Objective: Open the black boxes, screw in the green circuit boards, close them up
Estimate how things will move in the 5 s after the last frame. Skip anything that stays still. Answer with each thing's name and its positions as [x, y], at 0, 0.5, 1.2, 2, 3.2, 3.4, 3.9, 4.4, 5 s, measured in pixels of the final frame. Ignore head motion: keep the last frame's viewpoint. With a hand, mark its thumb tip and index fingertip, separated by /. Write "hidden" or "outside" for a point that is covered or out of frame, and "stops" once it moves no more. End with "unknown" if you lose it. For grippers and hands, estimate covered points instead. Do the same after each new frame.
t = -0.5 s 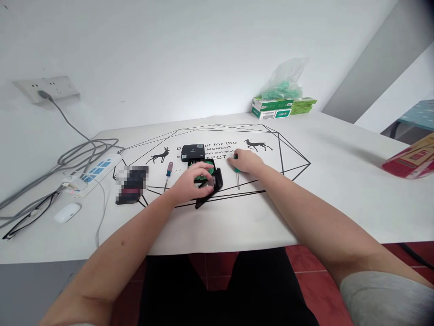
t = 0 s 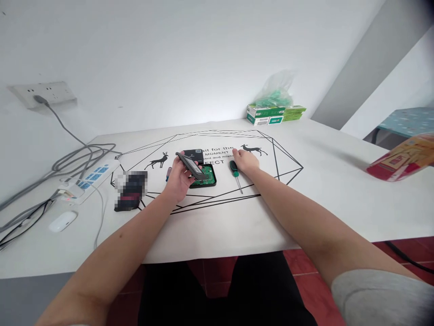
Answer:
black box cover with white label: [191, 166] [193, 164] [202, 170] [202, 174] stops
left hand: [186, 157]/[188, 156] [191, 167]/[180, 159] [199, 178]/[191, 162] [198, 187]/[191, 163] [196, 185]/[191, 167] stops

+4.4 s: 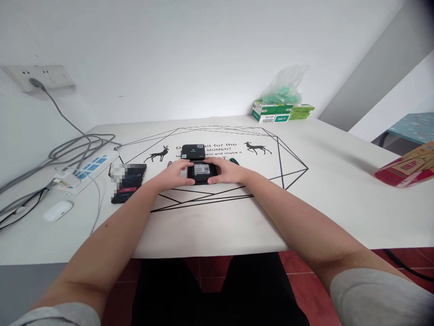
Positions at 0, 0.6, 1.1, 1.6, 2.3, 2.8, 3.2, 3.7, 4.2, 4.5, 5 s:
green and black screwdriver: [235, 162] [235, 162] [235, 154] [236, 149] [204, 162] [213, 157] [214, 159] [214, 159] [211, 159] [200, 162] [200, 164]
left hand: [196, 182]/[194, 165] [195, 180]/[192, 162] [176, 168]/[180, 168] [176, 168]/[181, 170] [180, 170]/[183, 166] [183, 167]/[191, 161] [187, 171]/[196, 168] [189, 172]/[195, 171] [175, 167]/[184, 160] [171, 167]/[179, 161] [171, 167]/[180, 162]
right hand: [206, 183]/[201, 162] [204, 178]/[201, 162] [212, 162]/[216, 154] [239, 136]/[243, 140] [211, 163]/[214, 159] [220, 151]/[223, 151] [219, 151]/[224, 152] [219, 151]/[223, 152] [217, 152]/[221, 153] [208, 159]/[212, 154] [208, 159]/[211, 154]

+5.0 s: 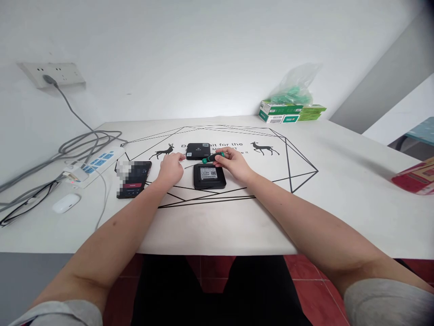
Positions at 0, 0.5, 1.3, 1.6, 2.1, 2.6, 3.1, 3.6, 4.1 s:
green and black screwdriver: [207, 160] [220, 160] [219, 158] [207, 157] [201, 162] [233, 150] [232, 154] [233, 152] [232, 150]
left hand: [176, 165]/[185, 160] [197, 171]/[201, 167] [179, 163]/[187, 156] [175, 161]/[180, 154] [178, 162]/[183, 156] [212, 191]/[209, 166] [208, 194]/[209, 168] [208, 193]/[212, 171] [213, 196]/[213, 168]
right hand: [213, 158]/[217, 153] [224, 152]/[225, 151] [223, 149]/[226, 149] [214, 155]/[219, 151] [208, 167]/[209, 158] [242, 144]/[242, 142] [240, 148]/[238, 145] [240, 144]/[241, 142] [234, 138]/[238, 132]

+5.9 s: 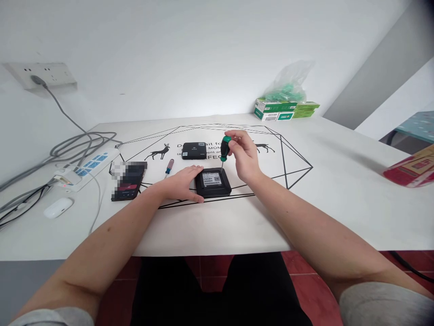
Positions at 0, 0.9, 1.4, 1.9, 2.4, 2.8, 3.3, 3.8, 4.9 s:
right hand: [229, 141]/[222, 136] [230, 140]/[223, 136] [224, 143]/[233, 138] [229, 143]/[224, 137] [231, 142]/[221, 137] [220, 147]/[228, 139] [229, 146]/[219, 137] [232, 143]/[220, 137] [224, 146]/[228, 136]

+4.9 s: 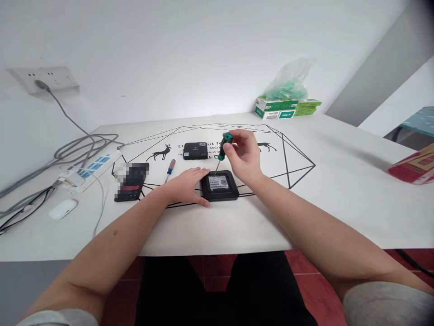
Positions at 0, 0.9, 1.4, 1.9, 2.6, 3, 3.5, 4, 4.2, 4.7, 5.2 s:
green and black screwdriver: [222, 152] [215, 157] stops
right hand: [225, 145]/[229, 135] [221, 150]/[213, 140] [222, 146]/[217, 139] [213, 155]/[212, 143] [217, 149]/[213, 137] [211, 158]/[208, 139] [213, 154]/[211, 139] [211, 156]/[215, 141] [217, 150]/[213, 139] [216, 151]/[211, 139] [211, 154]/[211, 138]

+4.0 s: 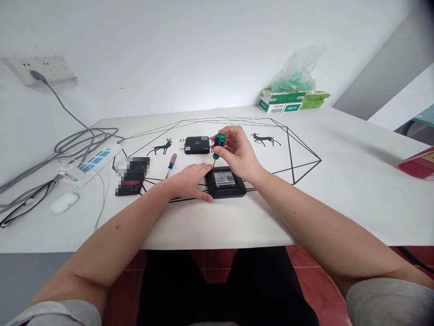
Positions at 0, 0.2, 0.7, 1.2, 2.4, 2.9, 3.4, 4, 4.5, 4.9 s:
green and black screwdriver: [218, 151] [216, 149] [214, 149] [215, 150] [216, 150] [213, 149] [216, 150] [219, 156] [217, 162] [218, 160]
right hand: [214, 150]/[218, 134] [220, 143]/[216, 132] [219, 144]/[213, 132] [214, 147]/[214, 131] [212, 150]/[214, 132] [217, 146]/[210, 131] [214, 148]/[215, 131] [216, 152]/[216, 136] [208, 167]/[209, 150] [211, 158]/[219, 147]

